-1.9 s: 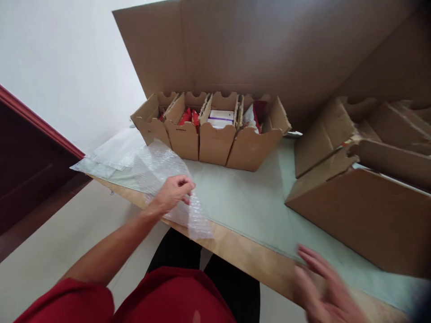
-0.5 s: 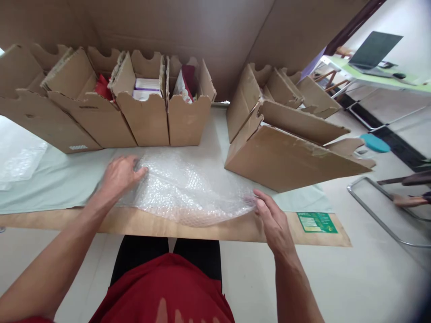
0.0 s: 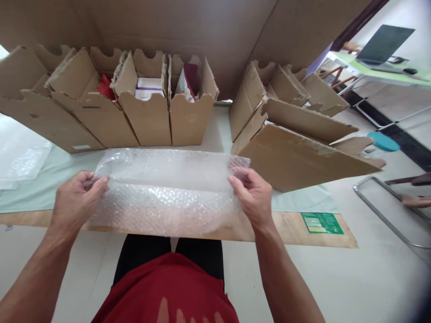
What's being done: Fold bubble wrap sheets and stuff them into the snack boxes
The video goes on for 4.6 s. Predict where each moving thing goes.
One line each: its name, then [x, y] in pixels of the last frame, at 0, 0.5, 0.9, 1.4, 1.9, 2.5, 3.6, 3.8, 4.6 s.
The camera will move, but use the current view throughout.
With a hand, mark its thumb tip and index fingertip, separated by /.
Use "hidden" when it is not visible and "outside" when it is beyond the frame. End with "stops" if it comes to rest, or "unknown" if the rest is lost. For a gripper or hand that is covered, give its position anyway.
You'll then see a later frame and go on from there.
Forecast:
long bubble wrap sheet: [170, 191] [161, 184] [160, 183] [160, 187] [175, 198] [178, 194] [197, 222] [200, 226] [196, 186]
left hand: [110, 179]/[103, 180] [115, 178]/[96, 158] [149, 194]/[146, 176] [147, 220]/[146, 191] [115, 202]/[113, 203] [126, 185]/[122, 173] [198, 185]/[204, 178] [182, 234]/[196, 213] [184, 213]/[184, 204]
right hand: [229, 174]/[229, 169] [215, 180]/[213, 166] [185, 189]/[184, 173] [217, 211]/[203, 205] [242, 207]/[236, 196] [233, 203]/[236, 185] [206, 266]/[206, 275] [218, 250]/[208, 256] [200, 224]/[194, 210]

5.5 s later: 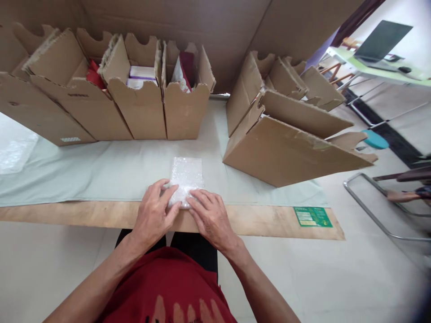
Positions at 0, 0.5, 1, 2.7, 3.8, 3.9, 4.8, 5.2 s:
long bubble wrap sheet: [187, 182] [187, 190] [187, 195] [377, 145] [374, 154] [370, 156] [302, 191] [302, 191]
cardboard box with white carton: [291, 144] [291, 144] [291, 144] [315, 150] [330, 149] [329, 147] [216, 153] [250, 197]
left hand: [177, 201]/[179, 188] [180, 180]/[177, 171] [184, 196]/[173, 178] [290, 145]/[295, 151] [286, 149]/[313, 140] [276, 144]/[306, 111] [184, 178]/[172, 168] [190, 206]/[184, 188]
right hand: [193, 210]/[184, 201] [194, 200]/[192, 187] [194, 204]/[189, 196] [338, 127]/[345, 124] [359, 143]/[352, 143] outside/[421, 153] [262, 185]/[260, 187] [276, 227]/[277, 224]

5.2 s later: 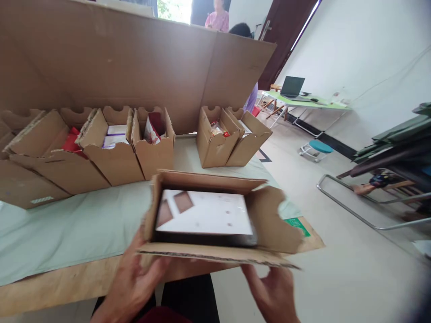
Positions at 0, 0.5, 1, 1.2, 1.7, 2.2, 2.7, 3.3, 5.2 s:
cardboard box with white carton: [215, 224] [204, 208] [219, 209] [229, 209] [211, 169] [198, 155] [197, 143] [184, 132] [184, 132]
left hand: [164, 247]/[159, 228] [160, 221]/[157, 203] [166, 212]/[167, 198] [181, 203]/[176, 187] [199, 198]/[190, 177] [194, 190]/[185, 169] [181, 183]/[178, 174] [157, 177]/[157, 174] [57, 221]/[63, 212]
right hand: [244, 249]/[246, 245] [232, 251]/[236, 225] [229, 241]/[234, 233] [226, 240]/[237, 232] [213, 212]/[234, 191] [200, 194]/[214, 172] [185, 180]/[181, 165] [163, 149]/[159, 144] unknown

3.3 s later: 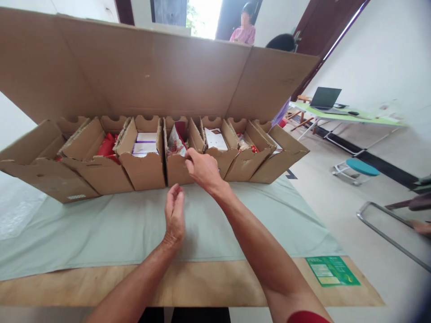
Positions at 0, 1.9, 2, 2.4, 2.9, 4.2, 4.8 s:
cardboard box with red-and-white snack bag: [183, 151] hidden hidden hidden [254, 183] stops
short bubble wrap sheet: hidden hidden hidden outside [159, 280] [168, 265] [169, 251]
left hand: [180, 190]/[178, 185] [85, 221]/[90, 212] [26, 222]/[28, 215] [2, 226]/[16, 226] [179, 228]/[183, 233] [132, 313]/[146, 275] [133, 256]/[132, 240]

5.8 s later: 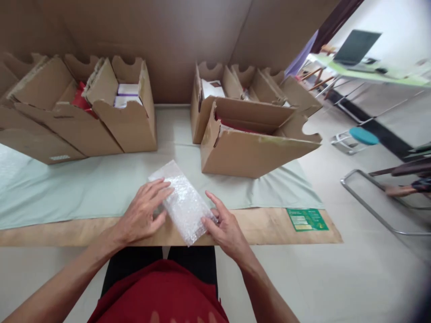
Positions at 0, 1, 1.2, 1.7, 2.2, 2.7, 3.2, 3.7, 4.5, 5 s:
short bubble wrap sheet: [182, 202] [172, 197] [175, 197] [171, 199] [174, 203] [184, 224] [384, 161] [279, 116] [244, 137] [245, 136]
left hand: [163, 207]/[175, 189] [164, 211]/[167, 211] [166, 207]/[169, 206] [167, 218]/[170, 200] [163, 200]/[162, 192] [171, 222]/[180, 193] [246, 138]/[250, 121] [264, 131]/[244, 145] [258, 115]/[251, 129] [242, 124]/[242, 118]
right hand: [203, 218]/[203, 193] [191, 219]/[190, 202] [196, 219]/[195, 199] [184, 216]/[172, 208] [180, 199]/[176, 189] [191, 237]/[189, 208] [368, 161]/[380, 147] [294, 113]/[288, 113] [248, 136]/[242, 134] [252, 122]/[244, 133]

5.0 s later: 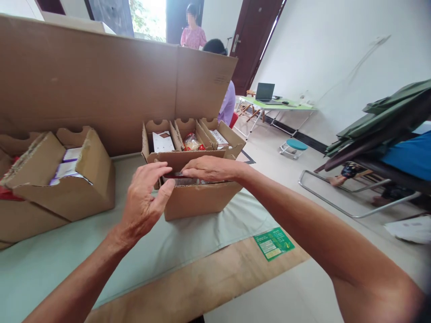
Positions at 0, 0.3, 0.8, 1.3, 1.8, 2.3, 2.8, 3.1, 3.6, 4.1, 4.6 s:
cardboard box with red-and-white snack bag: [201, 188] [201, 188] [163, 232] [193, 245] [113, 243] [85, 244] [89, 215] [105, 185] [123, 164] [112, 159] [112, 159]
short bubble wrap sheet: [187, 180] [120, 151] stops
cardboard box with white-and-purple packs: [71, 173] [71, 173] [71, 173] [71, 173] [71, 173] [71, 173] [71, 173] [71, 173] [71, 173] [71, 173] [73, 193]
left hand: [169, 180]/[172, 172] [164, 206]/[150, 181] [117, 274]/[115, 240] [132, 311]/[126, 255] [101, 321]/[56, 289] outside/[106, 309] [141, 295]/[133, 261] [155, 239]/[140, 212] [161, 206]/[152, 185] [101, 267]/[110, 254] [39, 273]/[22, 256]
right hand: [185, 170]/[184, 178] [256, 179]/[254, 173] [197, 246]/[202, 231] [219, 273]/[230, 248] [161, 234]/[168, 203] [143, 183]/[138, 171] [139, 179]/[135, 164] [156, 205]/[149, 200] [161, 202]/[156, 196] [111, 205]/[110, 185] [91, 212]/[90, 216]

